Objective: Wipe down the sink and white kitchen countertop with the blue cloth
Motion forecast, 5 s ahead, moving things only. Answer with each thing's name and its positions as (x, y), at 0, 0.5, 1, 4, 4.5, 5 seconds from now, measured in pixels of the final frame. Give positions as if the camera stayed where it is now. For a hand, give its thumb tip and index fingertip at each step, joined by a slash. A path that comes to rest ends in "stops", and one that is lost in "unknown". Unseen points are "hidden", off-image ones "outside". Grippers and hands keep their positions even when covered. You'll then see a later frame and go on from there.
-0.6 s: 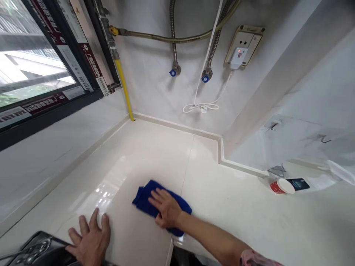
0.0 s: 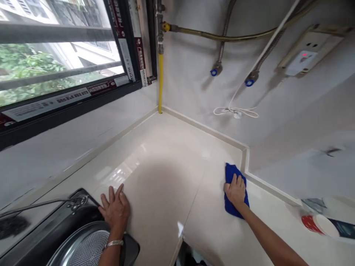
blue cloth: (236, 190) (164, 163) (194, 217) (104, 183) (130, 161) (101, 182)
right hand: (229, 184)/(236, 174) (157, 167)/(156, 154) (195, 222)/(180, 211) (98, 192)/(88, 187) (122, 165)/(116, 153) (93, 187)/(76, 183)

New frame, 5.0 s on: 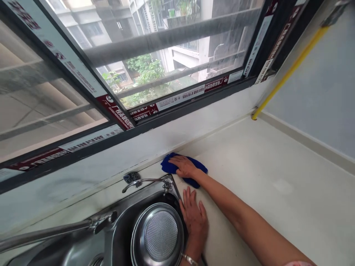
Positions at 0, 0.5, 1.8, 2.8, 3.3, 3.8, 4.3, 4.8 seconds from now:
blue cloth: (184, 169) (215, 217) (235, 223) (180, 160) (198, 152) (227, 166) outside (209, 205)
left hand: (198, 203)/(195, 191) (173, 222)/(168, 209) (251, 227)/(238, 203) (186, 154)/(180, 154) (207, 147)/(199, 144) (238, 170)/(234, 159) outside (222, 211)/(211, 191)
right hand: (179, 171)/(169, 161) (210, 223)/(192, 207) outside unknown

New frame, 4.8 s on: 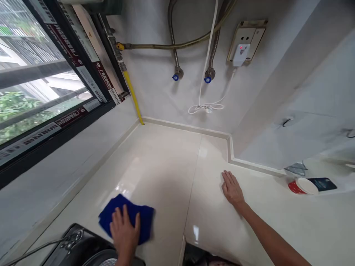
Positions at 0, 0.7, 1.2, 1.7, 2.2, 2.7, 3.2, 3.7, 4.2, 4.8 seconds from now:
blue cloth: (126, 220) (151, 156) (211, 194) (149, 191) (109, 213) (181, 223) (211, 188) (211, 157) (215, 164) (220, 150)
left hand: (137, 214)/(126, 207) (160, 154)/(152, 149) (221, 201)/(215, 181) (157, 188)/(152, 180) (124, 203)/(111, 200) (191, 229)/(186, 210) (219, 191)/(218, 179) (220, 161)/(218, 153) (220, 163)/(221, 154) (224, 149)/(228, 143)
right hand: (225, 184)/(222, 173) (226, 186)/(223, 174) (226, 185)/(223, 174) (227, 185)/(224, 175) (226, 183)/(223, 174) (225, 183)/(223, 172) (228, 182)/(227, 169) (225, 182)/(226, 168) (233, 193)/(231, 176) (234, 193)/(231, 174)

